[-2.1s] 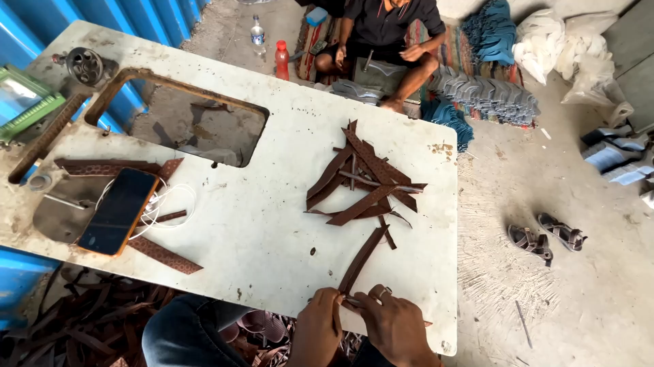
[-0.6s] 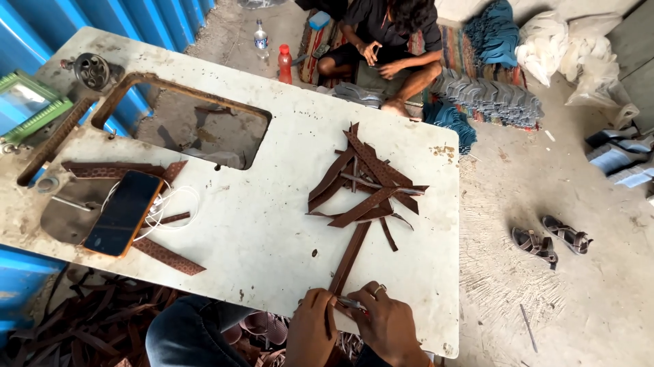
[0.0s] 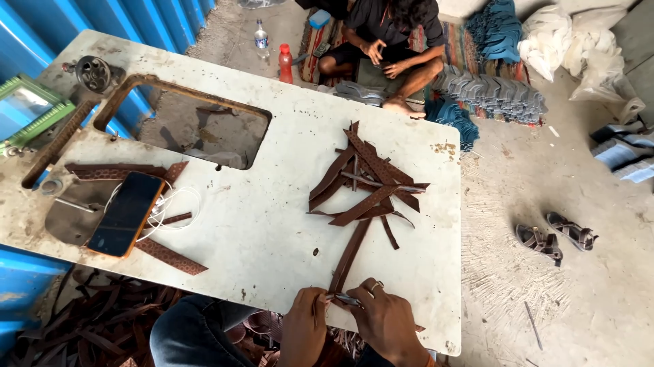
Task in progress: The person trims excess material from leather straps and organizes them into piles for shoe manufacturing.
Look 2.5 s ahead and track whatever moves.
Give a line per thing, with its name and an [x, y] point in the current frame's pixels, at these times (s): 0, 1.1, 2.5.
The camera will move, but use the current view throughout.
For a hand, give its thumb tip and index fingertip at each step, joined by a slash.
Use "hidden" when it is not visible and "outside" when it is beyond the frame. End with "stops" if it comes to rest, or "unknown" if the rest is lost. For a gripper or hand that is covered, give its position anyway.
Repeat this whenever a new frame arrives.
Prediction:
left hand: [321, 294]/[322, 295] [315, 293]/[318, 297] [307, 288]/[312, 297]
right hand: [352, 305]/[350, 296] [339, 301]/[343, 298] [339, 305]/[342, 293]

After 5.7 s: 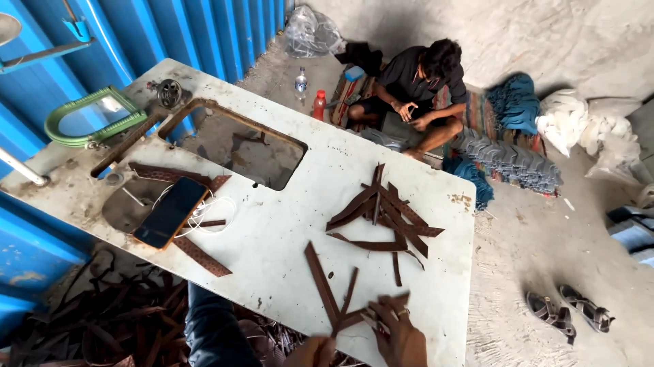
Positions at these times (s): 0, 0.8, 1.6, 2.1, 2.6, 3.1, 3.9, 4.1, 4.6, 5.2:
red-handled thread snips: [376, 321] [388, 292] [369, 308] [358, 309] [349, 302] [353, 304] [351, 304] [348, 304] [350, 306] [350, 310]
brown leather sandal strap: [336, 319] [339, 291] [339, 294] [340, 292] [341, 293] [340, 293] [340, 297] stops
left hand: [329, 349]/[331, 345] [344, 307]/[338, 302] [332, 299]/[332, 301] [337, 303]/[335, 299] [337, 312]/[335, 301] [333, 301]/[332, 298] [339, 312]/[338, 307] [336, 318]/[337, 306] [331, 301]/[330, 302] [330, 305]/[331, 302]
right hand: [377, 327]/[374, 301] [375, 291]/[384, 291] [353, 311]/[363, 290] [358, 312]/[360, 298] [359, 308]/[355, 298] [357, 310]/[356, 300] [355, 310]/[354, 300] [356, 308]/[352, 297] [355, 313]/[355, 302] [351, 314]/[350, 304]

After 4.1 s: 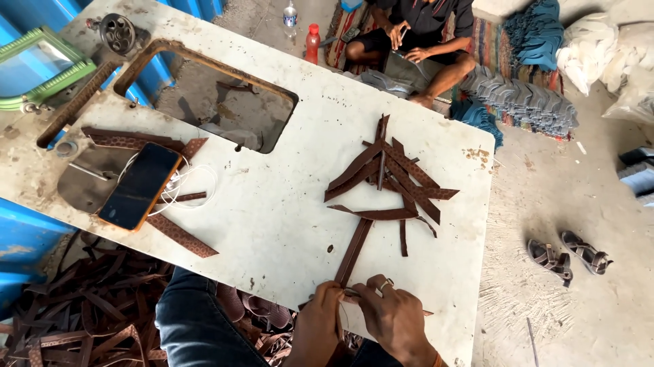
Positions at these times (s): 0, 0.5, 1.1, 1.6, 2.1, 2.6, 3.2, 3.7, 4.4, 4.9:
left hand: [339, 305]/[340, 293] [333, 289]/[332, 289] [332, 293]/[333, 290] [330, 299]/[329, 291] [332, 300]/[332, 292] [325, 293]/[325, 293] [326, 294]/[324, 293] [319, 289]/[322, 292] [316, 295]/[316, 287] [311, 295]/[313, 294]
right hand: [361, 297]/[356, 285] [360, 303]/[360, 291] [355, 303]/[354, 292] [357, 300]/[355, 289] [354, 299]/[350, 285] [356, 308]/[352, 291] [356, 309]/[351, 292] [355, 305]/[353, 290] [347, 301]/[347, 288] [346, 302]/[345, 291]

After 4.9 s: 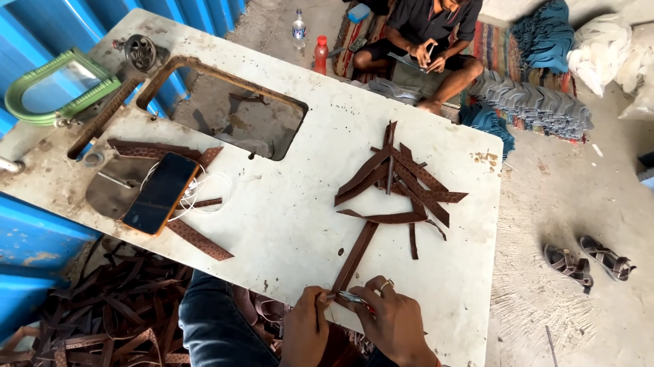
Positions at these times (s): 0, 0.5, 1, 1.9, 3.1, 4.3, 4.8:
red-handled thread snips: [354, 299] [347, 298] [353, 300] [342, 295] [352, 300] [465, 268] [440, 301]
brown leather sandal strap: [412, 216] [412, 216] [412, 216] [412, 216] [412, 216] [412, 274] [372, 288]
left hand: [321, 297]/[323, 296] [325, 305]/[326, 295] [314, 290]/[322, 291] [316, 301]/[315, 294] [295, 291]/[305, 290] unknown
right hand: [356, 304]/[354, 293] [347, 302]/[345, 293] [349, 306]/[350, 293] [342, 300]/[344, 288] [344, 309]/[349, 289] [435, 255]/[437, 248] [426, 297]/[413, 295]

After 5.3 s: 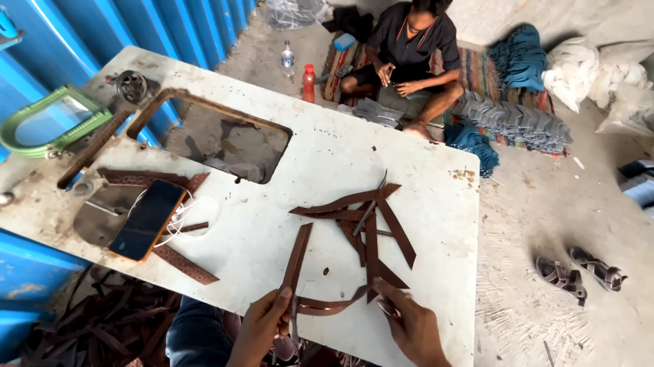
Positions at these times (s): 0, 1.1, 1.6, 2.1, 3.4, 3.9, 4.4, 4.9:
red-handled thread snips: [389, 308] [364, 341] [364, 336] [371, 336] [350, 334] [357, 339] [343, 320] [338, 312]
brown leather sandal strap: [293, 300] [313, 304] [318, 299] [318, 298] [328, 302] stops
right hand: [389, 309]/[382, 283] [368, 341]/[350, 320] [369, 338]/[352, 318] [371, 334]/[360, 317] [345, 336]/[346, 318] [364, 345]/[356, 326] [348, 330]/[348, 311] [345, 317]/[345, 306]

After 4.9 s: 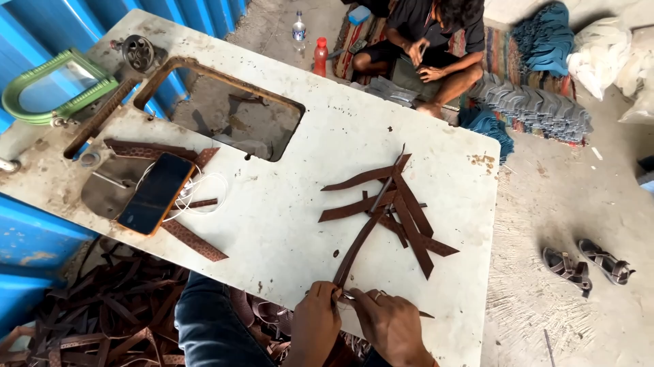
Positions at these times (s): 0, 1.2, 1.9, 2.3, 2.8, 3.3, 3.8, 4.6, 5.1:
left hand: [337, 301]/[333, 293] [333, 292]/[330, 290] [333, 298]/[330, 292] [334, 298]/[331, 289] [333, 292]/[330, 294] [324, 290]/[328, 294] [325, 292]/[327, 294] [323, 299]/[321, 294] [318, 292]/[319, 295]

